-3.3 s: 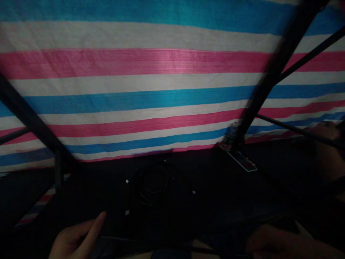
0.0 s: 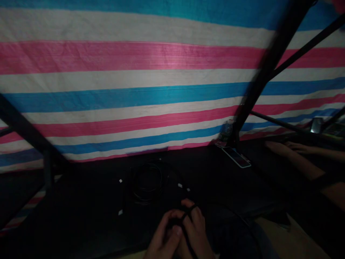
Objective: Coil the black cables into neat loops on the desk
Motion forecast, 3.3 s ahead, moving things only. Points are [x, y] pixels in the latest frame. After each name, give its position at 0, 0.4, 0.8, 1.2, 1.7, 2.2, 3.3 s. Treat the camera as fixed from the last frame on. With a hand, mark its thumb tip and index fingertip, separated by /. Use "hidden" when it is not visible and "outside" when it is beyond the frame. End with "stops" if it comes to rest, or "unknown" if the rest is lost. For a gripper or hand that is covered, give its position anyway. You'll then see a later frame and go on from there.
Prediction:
black cable with silver plugs: [184, 219] [176, 210] [157, 216] [150, 217] [138, 217] [156, 217] [172, 238]
left hand: [181, 228]/[179, 210] [168, 198]/[169, 199] [157, 192]/[158, 197] [153, 196]/[154, 201] [144, 209]/[142, 211] [158, 212]/[157, 217] [175, 242]/[175, 245]
right hand: [175, 229]/[170, 215] [179, 239]/[184, 201] [187, 238]/[178, 223] [181, 220]/[173, 215] [148, 221]/[141, 210] [158, 223]/[155, 225] [178, 235]/[174, 235]

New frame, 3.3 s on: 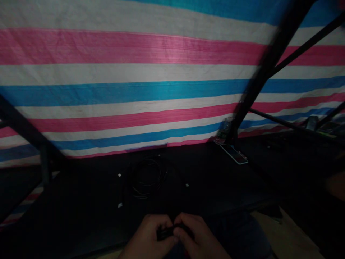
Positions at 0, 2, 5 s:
black cable with silver plugs: [171, 230] [180, 207] [186, 237]
left hand: [174, 233]/[174, 237] [165, 195]/[165, 181] [186, 230]/[188, 227]
right hand: [177, 228]/[174, 227] [204, 193]/[194, 182] unknown

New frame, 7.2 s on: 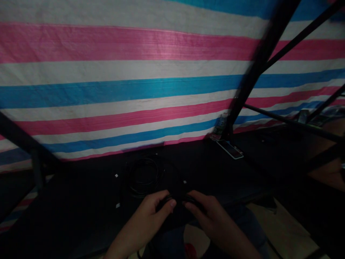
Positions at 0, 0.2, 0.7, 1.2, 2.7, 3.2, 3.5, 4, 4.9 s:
black cable with silver plugs: [178, 209] [186, 196] [184, 183] [189, 180] [192, 162] [190, 162] [187, 160] [185, 158] [184, 153]
left hand: [175, 197]/[173, 207] [171, 193]/[170, 193] [173, 192]/[179, 200] [171, 176]/[176, 187] [183, 170]/[181, 158] [186, 171]/[180, 159] [187, 171]/[181, 164] [187, 171]/[181, 165] [186, 168]/[184, 165]
right hand: [188, 201]/[184, 201] [207, 184]/[204, 185] [210, 187]/[207, 193] [193, 197]/[187, 191] [205, 160]/[203, 159] [205, 162]/[204, 159] [202, 165]/[198, 162] [199, 166]/[194, 162] [190, 172]/[189, 166]

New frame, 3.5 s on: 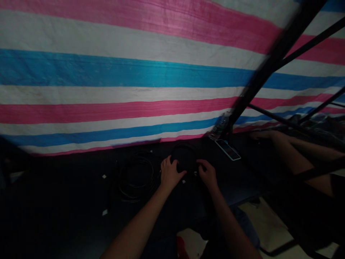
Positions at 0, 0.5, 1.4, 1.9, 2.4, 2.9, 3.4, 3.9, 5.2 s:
black cable with silver plugs: [184, 160] [182, 157] [182, 153] [181, 154] [181, 152] [180, 151] [181, 153] [181, 155] [187, 156]
left hand: [184, 172]/[178, 163] [184, 171]/[178, 165] [184, 169]/[182, 166] [183, 168]/[182, 166] [182, 168]/[182, 166] [180, 166]/[181, 163] [180, 167]/[181, 165] [180, 165]/[175, 161] [164, 166]/[167, 164]
right hand: [200, 166]/[196, 162] [197, 167]/[192, 162] [187, 173]/[186, 166] [193, 170]/[189, 166] [193, 164]/[192, 162] [196, 163]/[194, 161] [194, 164]/[192, 159] [194, 164]/[193, 157] [205, 162]/[201, 160]

